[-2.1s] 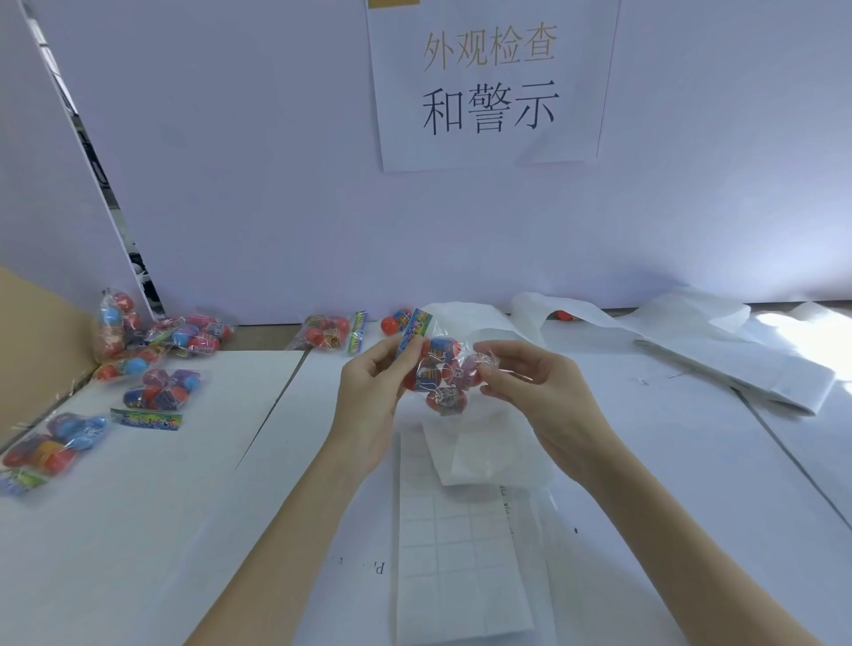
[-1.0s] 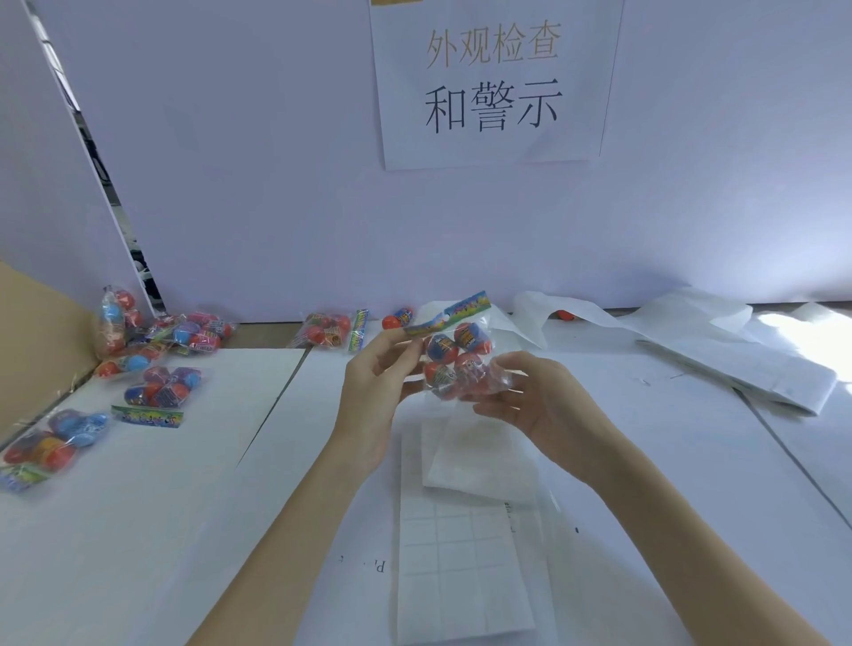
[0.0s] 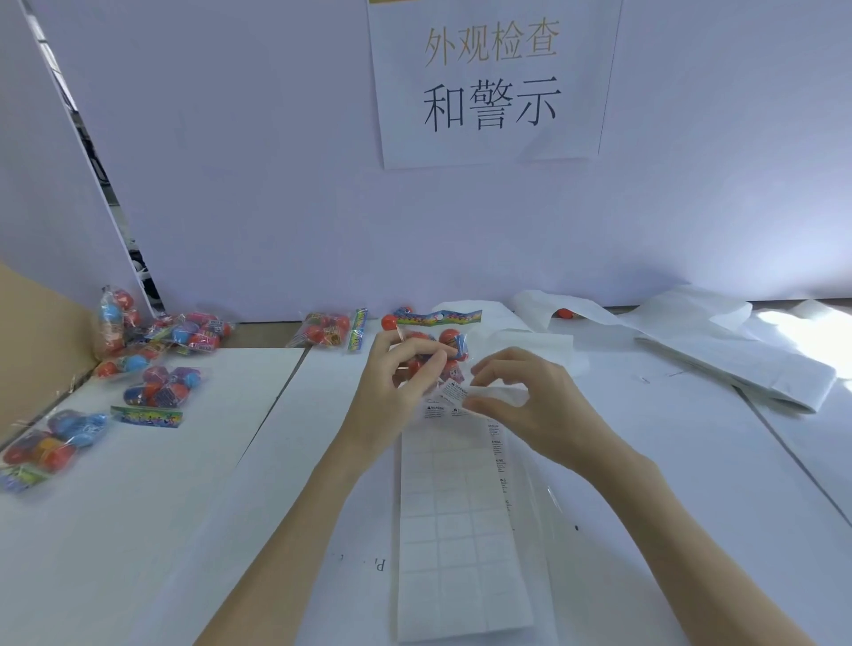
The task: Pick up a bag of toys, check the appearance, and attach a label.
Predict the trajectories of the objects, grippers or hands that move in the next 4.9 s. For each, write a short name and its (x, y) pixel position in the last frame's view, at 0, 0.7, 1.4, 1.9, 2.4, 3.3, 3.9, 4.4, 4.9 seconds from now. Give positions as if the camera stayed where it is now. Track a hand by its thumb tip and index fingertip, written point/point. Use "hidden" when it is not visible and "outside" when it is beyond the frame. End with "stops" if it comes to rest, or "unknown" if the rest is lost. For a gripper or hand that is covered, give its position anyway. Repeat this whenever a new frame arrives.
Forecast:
clear bag of red and dark blue toys: (434, 350) (437, 356) (426, 366) (428, 365) (407, 328) (442, 336) (446, 337) (433, 329) (445, 334)
small white printed label: hidden hidden hidden (454, 395) (540, 316) (503, 315) (498, 312) (479, 349) (472, 362)
long white label backing strip: (477, 397) (469, 396) (468, 397) (472, 398) (468, 433) stops
left hand: (438, 353)/(453, 352) (429, 356)/(449, 369) (439, 387)/(447, 380) (435, 365)/(447, 379) (401, 345)/(408, 312) (455, 353)/(440, 319) (431, 332)/(436, 323) (404, 325)/(426, 335) (426, 341)/(433, 326)
right hand: (463, 400)/(469, 400) (472, 387)/(456, 369) (477, 391)/(451, 357) (475, 389)/(472, 388) (537, 336)/(540, 322) (498, 338)/(497, 311) (501, 332)/(504, 325) (481, 357)/(489, 363) (479, 363)/(490, 319)

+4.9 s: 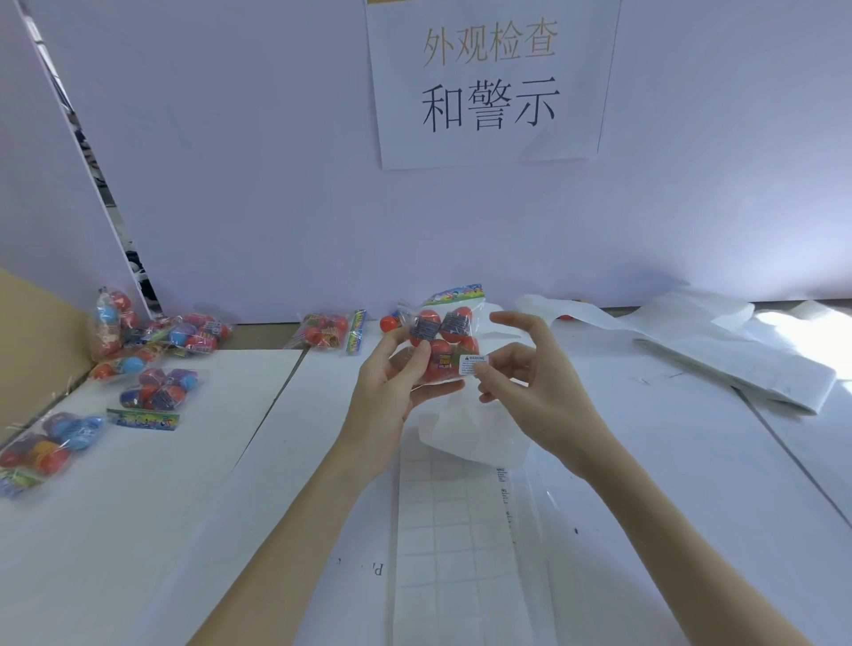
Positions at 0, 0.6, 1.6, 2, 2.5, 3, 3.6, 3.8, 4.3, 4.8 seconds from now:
clear bag of red and dark blue toys: (443, 336) (450, 341) (438, 340) (448, 339) (434, 334) (445, 346) (460, 381) (460, 373) (458, 374) (438, 370)
small white printed label: (471, 364) (473, 372) (464, 367) (463, 374) (458, 364) (462, 375) (470, 415) (475, 404) (487, 378) hidden
left hand: (424, 342)/(431, 327) (453, 350)/(441, 334) (461, 362)/(440, 323) (455, 360)/(447, 328) (445, 357)/(440, 320) (437, 341)/(438, 344) (446, 349)/(461, 336) (437, 339)/(456, 343) (423, 344)/(448, 338) (407, 327)/(405, 334)
right hand: (478, 365)/(489, 320) (479, 370)/(490, 324) (477, 349)/(463, 358) (468, 366)/(473, 376) (483, 352)/(459, 371) (466, 371)/(471, 375) (481, 343)/(465, 359) (490, 342)/(471, 363) (486, 340)/(480, 369) (470, 347)/(453, 368)

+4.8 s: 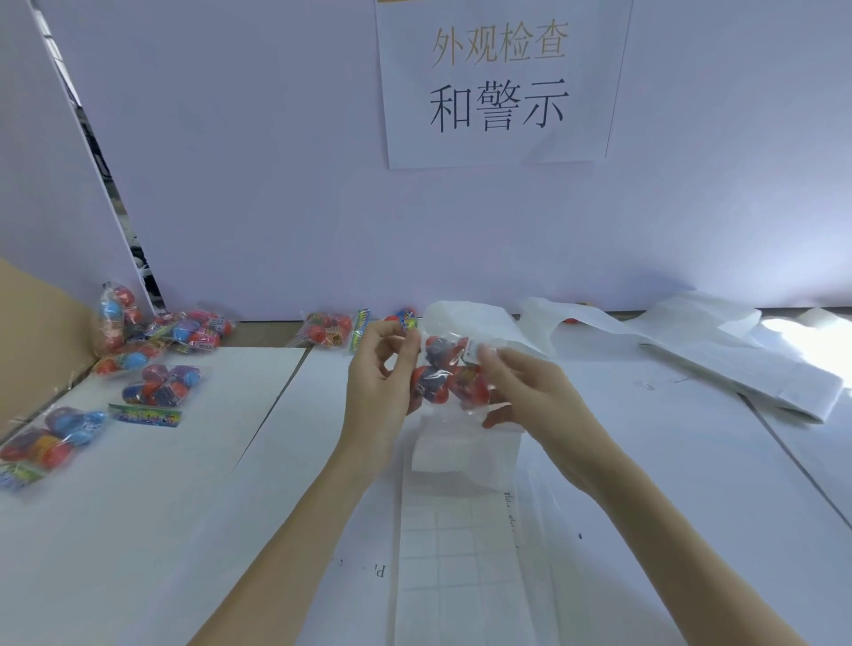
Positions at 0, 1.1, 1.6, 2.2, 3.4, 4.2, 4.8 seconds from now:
clear bag of red, blue and purple toys: (158, 392) (158, 392) (158, 392) (311, 359) (466, 385) (453, 387) (453, 396)
left hand: (413, 328)/(411, 334) (358, 333)/(371, 344) (252, 380)/(185, 363) (335, 366)/(299, 343) (423, 354)/(417, 364) (415, 334)/(424, 341) (429, 351)/(419, 362)
right hand: (476, 349)/(458, 370) (617, 317)/(604, 240) (483, 384)/(448, 379) (477, 377)/(460, 389) (490, 351)/(471, 355) (477, 367)/(462, 364) (491, 361)/(460, 372)

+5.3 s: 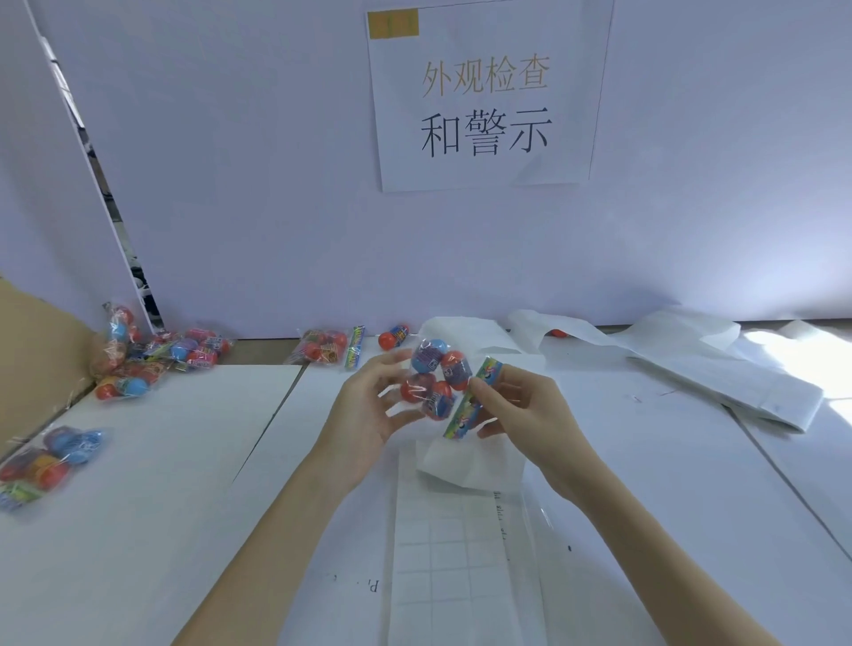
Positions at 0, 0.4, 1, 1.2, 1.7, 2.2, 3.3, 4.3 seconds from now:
clear bag of red, blue and purple toys: (443, 384) (442, 384) (465, 386) (464, 392) (440, 375) (463, 363) (437, 361) (416, 360)
long white label backing strip: (470, 462) (470, 462) (470, 462) (470, 462) (470, 462) (470, 462) (470, 462) (459, 429)
left hand: (403, 363)/(421, 357) (412, 358)/(422, 356) (438, 362)/(435, 347) (422, 367)/(434, 372) (399, 367)/(413, 371) (434, 379)/(408, 346) (422, 376)/(434, 358) (411, 379)/(434, 378)
right hand: (474, 380)/(461, 387) (478, 376)/(471, 389) (479, 371)/(470, 356) (485, 362)/(469, 363) (464, 381)/(460, 362) (477, 371)/(497, 362) (464, 385)/(476, 379) (447, 451)/(458, 387)

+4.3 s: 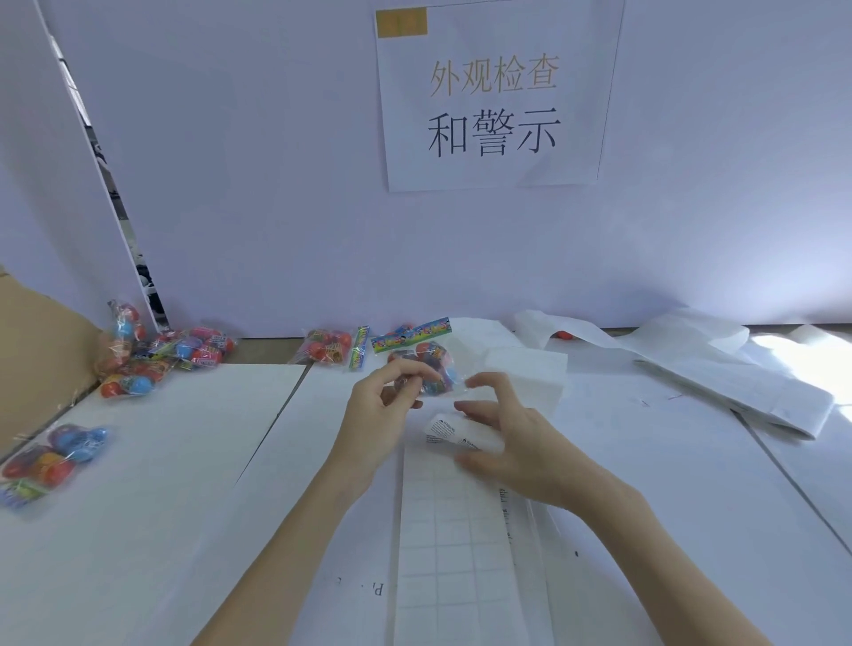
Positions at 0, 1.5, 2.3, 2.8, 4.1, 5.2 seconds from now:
clear bag of red, blue and purple toys: (422, 361) (430, 376) (428, 351) (440, 360) (417, 358) (442, 370)
small white printed label: hidden hidden (479, 375) (464, 386) (462, 378) (491, 355)
long white label backing strip: (466, 432) (462, 414) (463, 432) stops
left hand: (416, 381)/(440, 379) (445, 383)/(449, 398) (426, 371)/(430, 339) (447, 384)/(444, 345) (422, 362)/(422, 345) (427, 371)/(438, 354)
right hand: (452, 453)/(464, 389) (472, 401)/(455, 391) (489, 372)/(489, 341) (477, 380)/(483, 348) (478, 375)/(473, 339) (498, 356)/(502, 325)

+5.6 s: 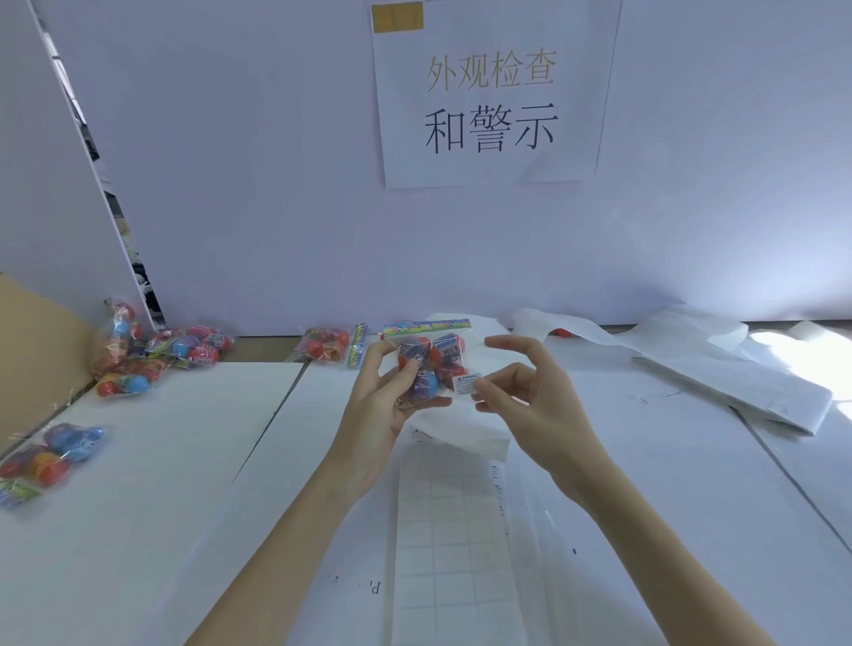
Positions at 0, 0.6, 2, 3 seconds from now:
clear bag of red, blue and purple toys: (429, 362) (434, 367) (429, 360) (455, 370)
left hand: (415, 361)/(418, 347) (452, 380)/(426, 346) (451, 371)/(419, 334) (416, 348)/(433, 347)
right hand: (479, 384)/(484, 345) (474, 386)/(477, 353) (469, 362)/(464, 362) (495, 362)/(482, 386)

